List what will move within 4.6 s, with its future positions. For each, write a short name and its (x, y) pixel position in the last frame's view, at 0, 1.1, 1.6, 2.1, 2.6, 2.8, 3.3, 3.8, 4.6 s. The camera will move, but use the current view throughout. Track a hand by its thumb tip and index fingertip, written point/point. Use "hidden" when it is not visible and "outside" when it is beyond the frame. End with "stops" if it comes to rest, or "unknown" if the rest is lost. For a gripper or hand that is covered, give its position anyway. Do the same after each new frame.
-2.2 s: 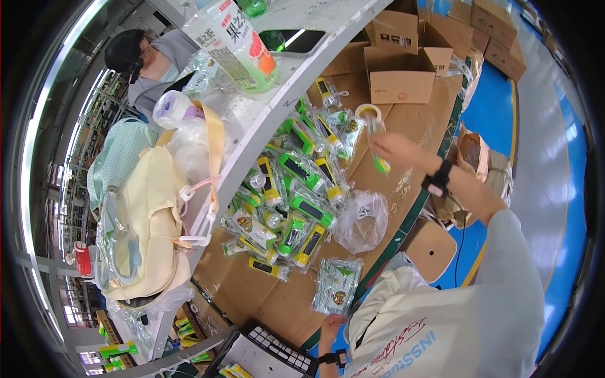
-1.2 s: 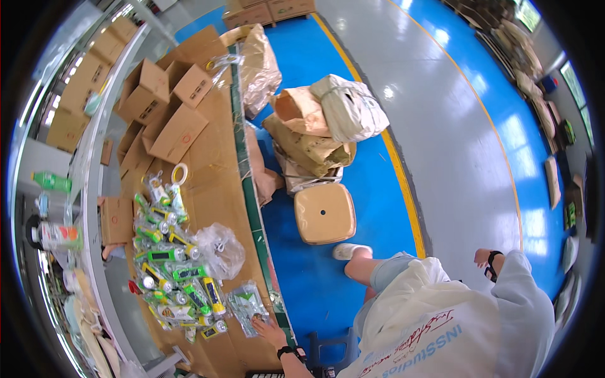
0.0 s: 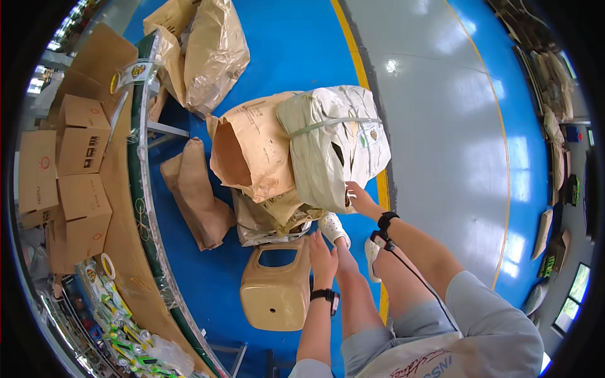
strapped white woven sack: (336, 144) (326, 138) stops
left hand: (333, 247)/(319, 230) (302, 200)/(295, 196) (310, 207)/(310, 198) (315, 204)/(307, 194) (317, 204)/(304, 200) (317, 203)/(302, 196) (316, 187)/(302, 176) (307, 179)/(297, 181) (307, 186)/(298, 185)
right hand: (351, 195)/(344, 186) (343, 183)/(345, 176) (310, 200)/(332, 174) (316, 198)/(332, 169) (319, 195)/(336, 168) (326, 195)/(337, 168) (337, 193)/(339, 170) (335, 195)/(338, 176) (335, 190)/(343, 177)

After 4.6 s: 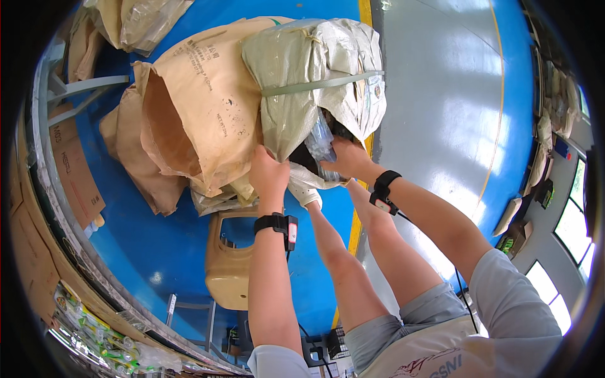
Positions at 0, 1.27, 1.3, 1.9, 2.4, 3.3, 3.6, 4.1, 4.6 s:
strapped white woven sack: (317, 91) (314, 93) (318, 92) (328, 90) (299, 144) stops
thick bundle of printed plastic pouches: (321, 144) (307, 155) (312, 154) (330, 259) (283, 287) (292, 283) (300, 280) (301, 273) (295, 268)
open brown paper sack: (200, 106) (200, 106) (200, 106) (200, 106) (209, 103) (238, 96) (248, 89) (235, 89) (198, 93)
clear bag full of white cords: hidden hidden hidden hidden hidden (250, 88) (252, 57) (236, 61) (218, 86)
left hand: (286, 158)/(274, 156) (323, 158)/(299, 153) (326, 158)/(304, 151) (333, 299)/(328, 280) (297, 313)/(291, 302) (305, 306)/(301, 298) (314, 305)/(312, 296) (316, 296)/(316, 288) (311, 293)/(309, 285)
right hand: (323, 166)/(335, 146) (341, 170)/(339, 163) (341, 171)/(339, 164) (372, 159)/(358, 150) (229, 112)/(233, 111) (241, 71)/(221, 43) (233, 56)/(243, 24) (235, 60)/(223, 33) (219, 108)/(199, 102)

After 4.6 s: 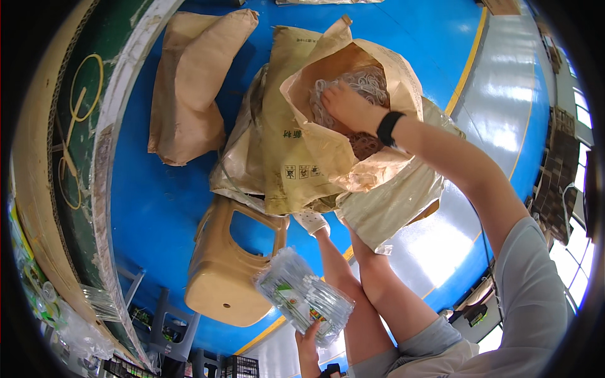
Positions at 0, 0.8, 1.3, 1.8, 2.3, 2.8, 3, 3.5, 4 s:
thick bundle of printed plastic pouches: (304, 296) (309, 295) (314, 321) (305, 355) outside outside outside outside outside
clear bag full of white cords: (348, 96) (348, 111) (377, 149) outside outside outside outside (45, 264) hidden
nearly empty clear plastic bag: (86, 338) (86, 338) (86, 338) (86, 338) (86, 338) (86, 338) (86, 338) (86, 338) (85, 368)
left hand: (318, 324)/(310, 316) (322, 323)/(314, 313) (325, 338)/(317, 328) (306, 358)/(301, 345) outside outside outside outside outside
right hand: (337, 114)/(322, 93) (335, 98)/(340, 100) (430, 156)/(413, 166) outside outside unknown

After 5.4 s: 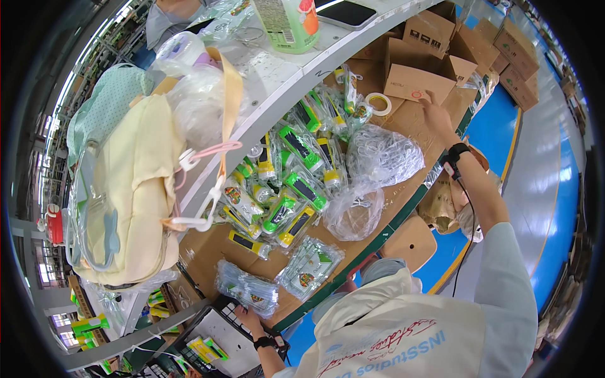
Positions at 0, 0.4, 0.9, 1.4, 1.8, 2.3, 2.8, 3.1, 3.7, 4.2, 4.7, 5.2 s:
clear bag full of white cords: (384, 157) (384, 157) (379, 172) (384, 192) (374, 204) (373, 207) (374, 207) (373, 213) (364, 221) (367, 206) (364, 212) (373, 206)
nearly empty clear plastic bag: (354, 212) (354, 212) (354, 212) (354, 212) (354, 212) (354, 212) (354, 212) (354, 212) (354, 212) (354, 212) (354, 212) (316, 251)
left hand: (249, 306)/(242, 305) (393, 351)/(385, 349) (359, 264)/(367, 251) (375, 236)/(372, 231) (386, 225)/(370, 230) (367, 213)/(366, 228) (360, 210)/(354, 209) (358, 236)/(354, 227) (338, 222)/(328, 203) (338, 222)/(336, 216) (330, 225)/(331, 225) (315, 251)/(317, 248)
right hand: (426, 110)/(422, 103) (380, 169)/(383, 162) (388, 193)/(382, 188) (394, 231)/(394, 226) (396, 208)/(398, 202) (391, 188)/(393, 181) (386, 183)/(387, 181) (369, 241)/(364, 226) (388, 215)/(378, 205) (393, 195)/(383, 183) (340, 207)/(339, 201) (383, 160)/(388, 167)

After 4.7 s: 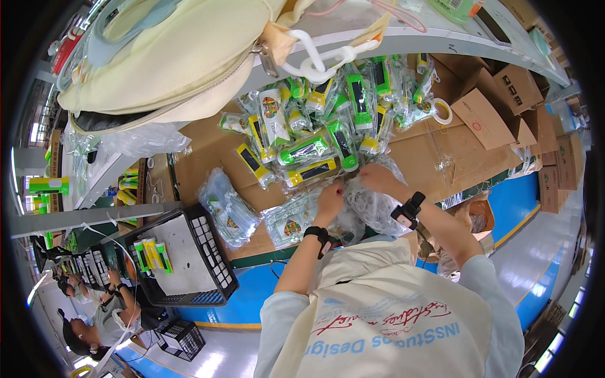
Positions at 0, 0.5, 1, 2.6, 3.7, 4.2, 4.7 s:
clear bag full of white cords: (378, 197) (393, 195) (390, 180) (381, 189) stops
nearly empty clear plastic bag: (347, 225) (337, 210) (341, 207) (339, 213) stops
long white sticker strip: hidden hidden hidden (120, 357) (160, 231) (215, 287) (126, 322)
green and yellow flashlight: hidden hidden hidden (124, 360) (139, 271) (101, 302) (80, 323)
left hand: (338, 191)/(339, 192) (311, 209)/(313, 207) (317, 206)/(323, 192) (212, 287)/(213, 283) (185, 250)/(175, 247) (148, 266)/(158, 258) (127, 294)/(135, 274)
right hand: (359, 179)/(360, 174) (423, 161)/(424, 170) (379, 172)/(387, 181) outside (99, 208)/(98, 197) (201, 265)/(205, 265) (136, 297)/(137, 296)

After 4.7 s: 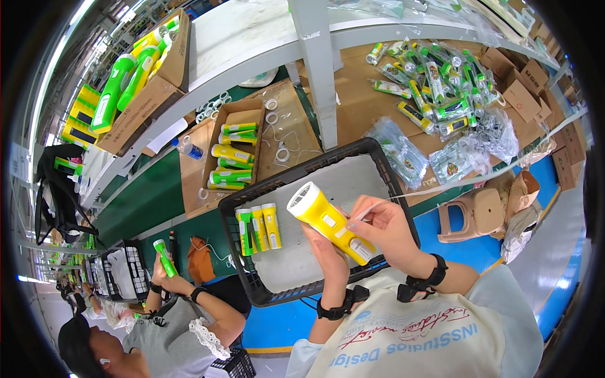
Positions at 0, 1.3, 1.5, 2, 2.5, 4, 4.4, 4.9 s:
long white sticker strip: (473, 180) (516, 205) (497, 200) (509, 181) (491, 182) (496, 169) (506, 152) (511, 201)
green and yellow flashlight: (331, 224) (409, 171) (402, 137) (417, 133) stops
green and yellow flashlight: (271, 226) (271, 226) (271, 226) (271, 225) (324, 207) (384, 210) (412, 171) (420, 131)
left hand: (311, 235)/(314, 205) (414, 161)/(397, 154) (406, 148)/(389, 135) (274, 222)/(261, 220) (320, 196)/(318, 193) (388, 202)/(374, 186) (418, 163)/(403, 149) (361, 191)/(355, 187)
right hand: (353, 225)/(354, 223) (456, 216)/(458, 218) (445, 220)/(443, 211) (456, 206)/(456, 210) (416, 198)/(415, 202) (413, 196)/(408, 203) (444, 208)/(441, 207) (447, 212)/(447, 215)

